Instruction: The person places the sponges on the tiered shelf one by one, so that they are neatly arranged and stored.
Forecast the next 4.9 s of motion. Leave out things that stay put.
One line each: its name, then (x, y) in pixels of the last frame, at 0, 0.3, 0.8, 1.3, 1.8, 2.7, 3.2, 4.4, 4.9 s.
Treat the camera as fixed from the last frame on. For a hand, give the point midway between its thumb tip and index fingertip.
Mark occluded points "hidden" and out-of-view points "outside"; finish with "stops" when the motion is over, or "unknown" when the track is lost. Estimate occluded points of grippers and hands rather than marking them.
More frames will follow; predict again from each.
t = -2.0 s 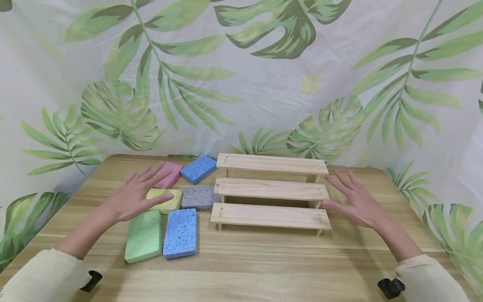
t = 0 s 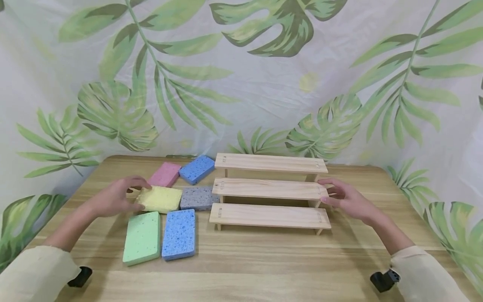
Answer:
yellow sponge: (160, 200) (160, 199) (158, 195) (164, 182) (172, 176) (195, 164) (219, 163) (259, 162) (268, 158)
left hand: (141, 199) (142, 198) (139, 193) (145, 183) (154, 175) (175, 166) (200, 164) (238, 162) (248, 158)

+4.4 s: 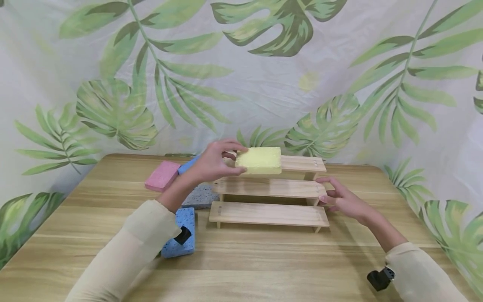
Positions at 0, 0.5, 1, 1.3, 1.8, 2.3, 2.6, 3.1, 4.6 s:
yellow sponge: (259, 160) (268, 157) (280, 156) (286, 156) (290, 157) stops
left hand: (238, 161) (247, 157) (260, 156) (267, 156) (273, 158) (275, 158) (275, 159) (275, 159) (209, 166)

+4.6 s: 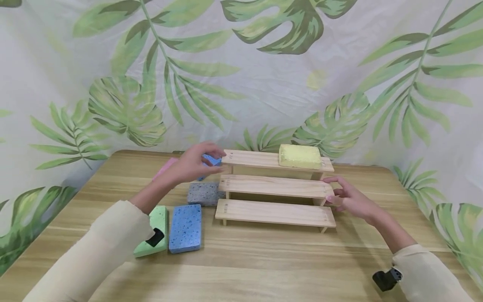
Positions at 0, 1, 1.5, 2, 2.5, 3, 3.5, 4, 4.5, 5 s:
pink sponge: (168, 169) (168, 169) (170, 175) (168, 176) (169, 176) (167, 171) (169, 166) (179, 161) (188, 152) (204, 146)
left hand: (216, 163) (169, 175) (161, 177) (157, 180) (156, 181) (154, 176) (156, 172) (166, 167) (172, 158) (187, 152)

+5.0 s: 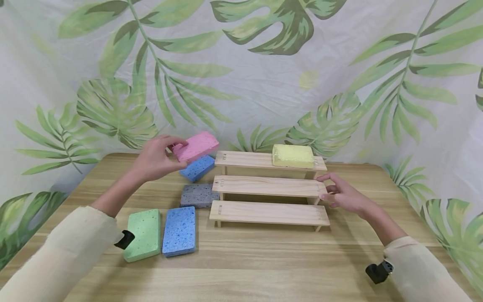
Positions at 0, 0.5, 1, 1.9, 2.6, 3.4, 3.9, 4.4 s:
pink sponge: (196, 148) (215, 146) (229, 147) (240, 151) (250, 155) stops
left hand: (179, 154) (196, 153) (210, 153) (221, 157) (231, 158) (231, 158) stops

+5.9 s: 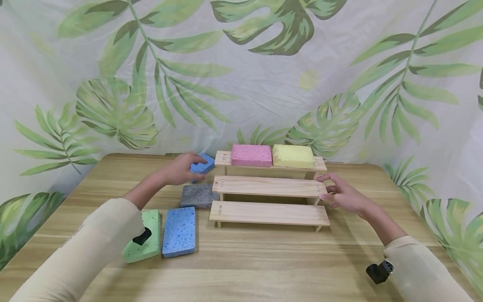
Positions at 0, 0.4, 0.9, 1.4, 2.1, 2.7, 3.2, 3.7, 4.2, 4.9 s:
blue sponge: (200, 166) (200, 167) (198, 168) (196, 173) (193, 172) (191, 173) stops
left hand: (199, 168) (194, 175) (191, 179) (180, 180) (174, 179) (173, 176) (171, 168) stops

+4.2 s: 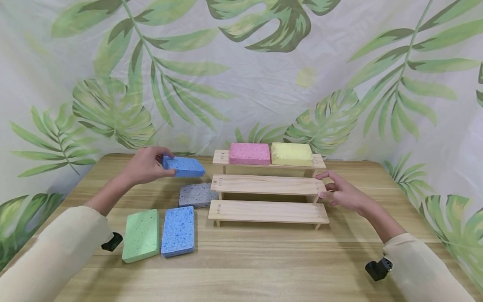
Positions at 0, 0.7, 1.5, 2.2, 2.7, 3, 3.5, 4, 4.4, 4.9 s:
blue sponge: (183, 166) (185, 169) (190, 171) (190, 173) (201, 175) (211, 177) (224, 179) (235, 179) (242, 179) (252, 179)
left hand: (168, 166) (168, 168) (170, 171) (167, 172) (178, 173) (189, 174) (202, 175) (213, 175) (219, 175) (228, 176)

